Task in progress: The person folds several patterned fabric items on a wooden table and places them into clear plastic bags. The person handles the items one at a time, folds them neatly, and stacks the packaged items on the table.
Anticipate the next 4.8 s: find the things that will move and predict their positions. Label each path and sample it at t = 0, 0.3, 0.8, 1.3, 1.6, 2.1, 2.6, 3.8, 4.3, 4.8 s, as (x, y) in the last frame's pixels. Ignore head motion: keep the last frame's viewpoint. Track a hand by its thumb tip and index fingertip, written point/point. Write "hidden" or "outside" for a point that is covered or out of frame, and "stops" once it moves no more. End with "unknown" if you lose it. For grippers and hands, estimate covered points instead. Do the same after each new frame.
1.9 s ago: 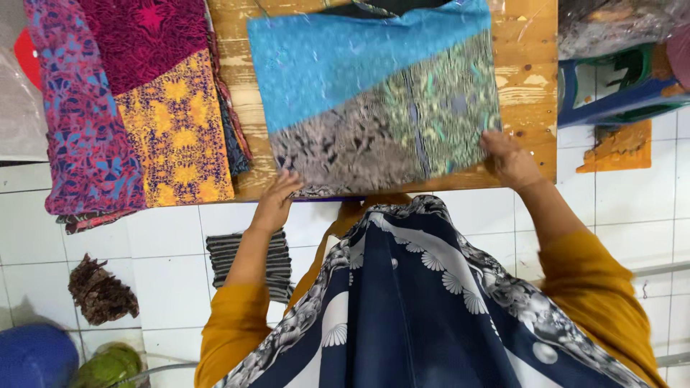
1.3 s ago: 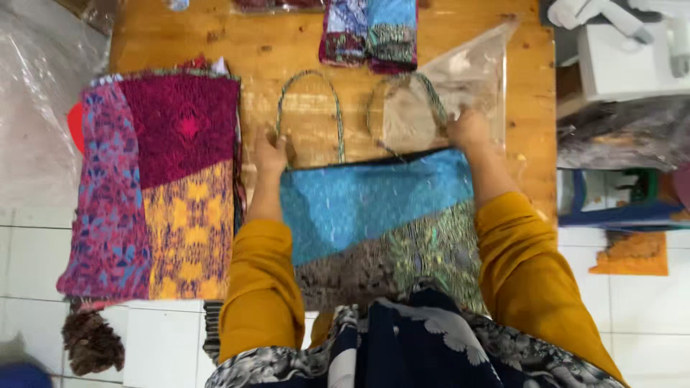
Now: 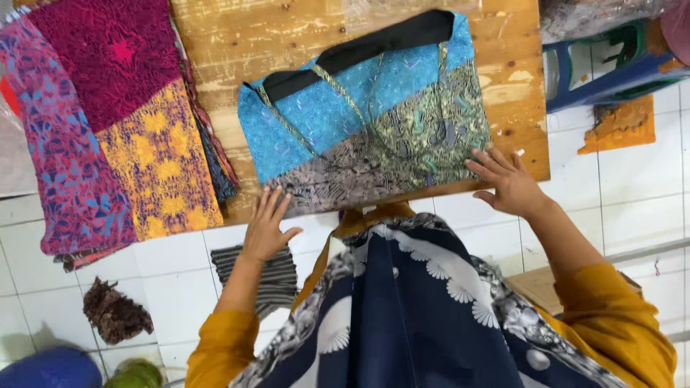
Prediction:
blue patchwork fabric tote bag: (367, 121) (369, 124) (363, 128) (366, 108) (356, 89) (360, 92) (357, 85) (343, 113) (294, 104) (292, 107)
left hand: (295, 215)/(289, 187) (283, 218)/(287, 204) (277, 220)/(269, 215) (234, 159)/(234, 158) (232, 116)/(228, 117) (238, 110)/(235, 115) (313, 109)/(301, 90) (278, 184)/(269, 181) (288, 200)/(279, 200) (292, 201)/(281, 198)
right hand: (478, 180)/(469, 154) (495, 180)/(485, 167) (513, 142)/(510, 135) (503, 53)/(500, 44) (465, 14)/(464, 2) (449, 9)/(458, 0) (422, 18)/outside outside (265, 58)/(254, 31) (227, 34)/(209, 7)

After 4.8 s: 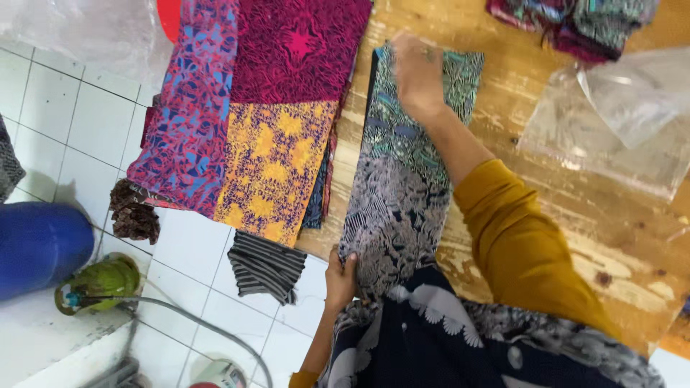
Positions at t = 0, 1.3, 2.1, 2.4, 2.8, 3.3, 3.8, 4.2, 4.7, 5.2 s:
blue patchwork fabric tote bag: (408, 172) (400, 191) (410, 182) (409, 199) (409, 206) (412, 190) (412, 172) (413, 171) (422, 172) (419, 171)
left hand: (354, 251)/(343, 238) (354, 263)/(340, 243) (367, 265)/(358, 242) (365, 281)/(358, 273) (343, 281)/(342, 267) (347, 268)/(370, 266) (373, 239)/(366, 233) (372, 221)/(363, 213) (376, 224)/(365, 225) (377, 267)/(373, 237)
right hand: (392, 74)/(393, 42) (411, 306)/(389, 278) (432, 248)/(438, 235) (433, 280)/(427, 261) (428, 299)/(402, 280) (426, 290)/(406, 266) (446, 240)/(449, 243) (440, 247)/(444, 230) (435, 265)/(433, 245) (433, 259)/(430, 238)

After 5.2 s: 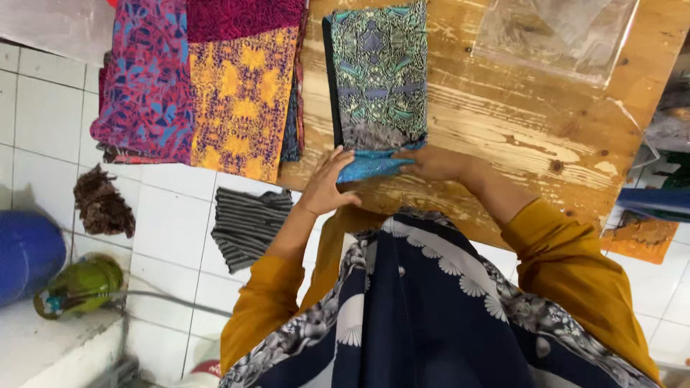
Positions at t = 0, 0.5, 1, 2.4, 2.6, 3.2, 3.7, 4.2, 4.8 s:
blue patchwork fabric tote bag: (377, 95) (379, 86) (386, 84) (382, 122) (379, 122) (377, 118) (382, 139) (380, 159) (379, 166)
left hand: (353, 192)/(345, 163) (352, 146)/(348, 141) (350, 131)/(338, 129) (376, 143)/(345, 106) (363, 138)/(360, 105) (363, 125)/(366, 115) (351, 134)/(353, 133) (345, 164)/(342, 149) (345, 165)/(316, 141)
right hand: (404, 178)/(398, 164) (424, 132)/(430, 126) (398, 160)/(401, 121) (418, 121)/(384, 112) (408, 129)/(384, 115) (402, 99)/(392, 84) (417, 139)/(413, 123) (430, 173)/(422, 157) (408, 193)/(399, 180)

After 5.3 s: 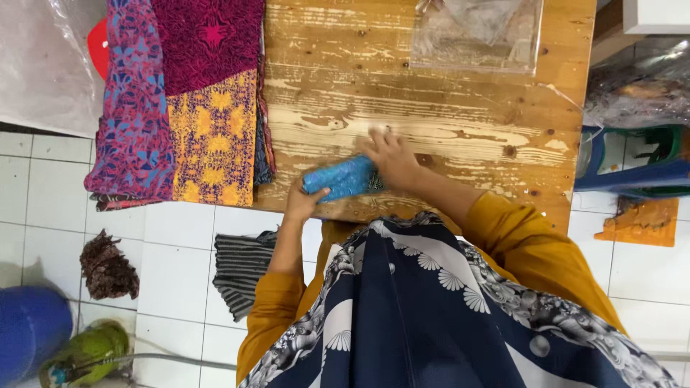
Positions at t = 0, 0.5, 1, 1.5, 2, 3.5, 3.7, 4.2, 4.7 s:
blue patchwork fabric tote bag: (347, 178) (352, 161) (354, 161) (357, 155) (347, 150) (359, 150) (372, 152) (374, 158) (367, 131)
left hand: (328, 189)/(320, 172) (332, 193)/(339, 183) (349, 156)/(342, 137) (360, 137)/(361, 130) (363, 139)/(355, 106) (346, 152)/(343, 136) (344, 131)/(341, 117) (357, 114)/(361, 99) (353, 87)/(340, 75)
right hand: (382, 172)/(362, 147) (378, 146)/(371, 137) (378, 135)/(386, 117) (377, 129)/(372, 118) (364, 122)/(360, 107) (382, 161)/(376, 130) (370, 158)/(373, 144) (366, 144)/(363, 132) (370, 104)/(367, 102)

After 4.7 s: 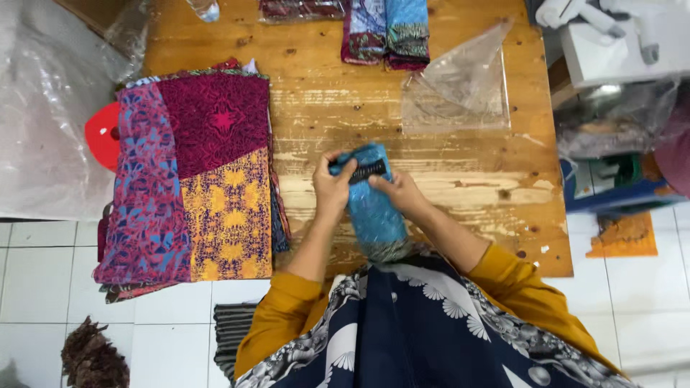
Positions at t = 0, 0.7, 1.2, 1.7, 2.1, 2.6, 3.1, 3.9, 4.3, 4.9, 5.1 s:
blue patchwork fabric tote bag: (373, 203) (369, 185) (369, 187) (368, 184) (348, 164) (356, 185) (368, 185) (327, 195) (315, 211) (302, 223) (324, 208)
folded light blue fabric bag: (408, 27) (408, 27) (405, 24) (409, 137) (377, 169) (380, 163) (408, 161) (400, 167) (388, 130) (387, 156) (384, 168)
left hand: (356, 165)/(343, 154) (383, 206)/(377, 182) (386, 210)/(379, 188) (385, 204)/(378, 181) (367, 202)/(364, 182) (358, 165)/(345, 164) (370, 184)/(346, 173) (326, 196)/(328, 183) (310, 212)/(314, 200) (297, 223)/(301, 210) (318, 210)/(321, 199)
right hand: (374, 179)/(371, 177) (386, 144)/(385, 139) (409, 39)/(413, 42) (422, 146)/(420, 134) (387, 183)/(384, 166) (390, 179)/(387, 164) (419, 173)/(418, 156) (412, 181)/(403, 167) (404, 150)/(391, 143) (378, 179)/(377, 166) (377, 194)/(374, 190)

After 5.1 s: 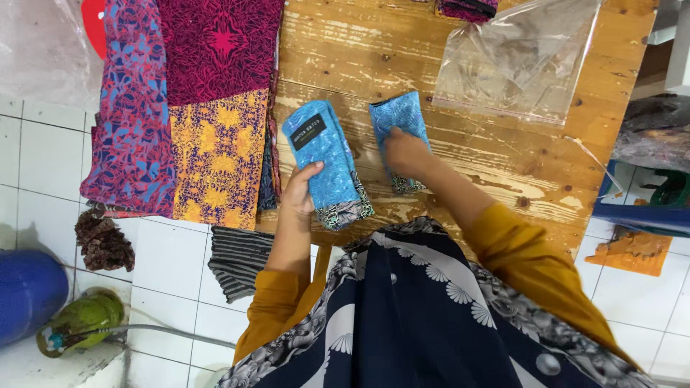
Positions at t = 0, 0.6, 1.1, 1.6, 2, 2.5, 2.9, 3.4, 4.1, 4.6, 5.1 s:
blue patchwork fabric tote bag: (327, 165) (352, 151) (381, 163) (457, 121) (456, 103) (411, 163) (401, 138) (400, 156) (407, 164) (459, 167) (596, 211)
folded light blue fabric bag: (401, 140) (433, 137) (483, 189) (483, 189) (483, 189) (483, 189) (470, 138) (457, 87) (506, 214) (596, 193) (671, 176)
left hand: (319, 167)/(326, 153) (351, 154)/(359, 141) (385, 164)/(385, 135) (368, 122)/(389, 122) (406, 159)/(413, 149) (405, 151)/(398, 132) (406, 138)/(368, 104) (392, 139)/(377, 110) (402, 162)/(392, 138) (452, 199)/(436, 140) (469, 119)/(472, 112)
right hand: (390, 158)/(387, 151) (387, 170)/(389, 139) (424, 150)/(412, 126) (446, 144)/(472, 112) (468, 128)/(484, 108) (443, 161)/(446, 137) (413, 140)/(427, 121) (393, 152)/(399, 122) (417, 144)/(409, 134) (478, 144)/(473, 134) (619, 197)/(600, 184)

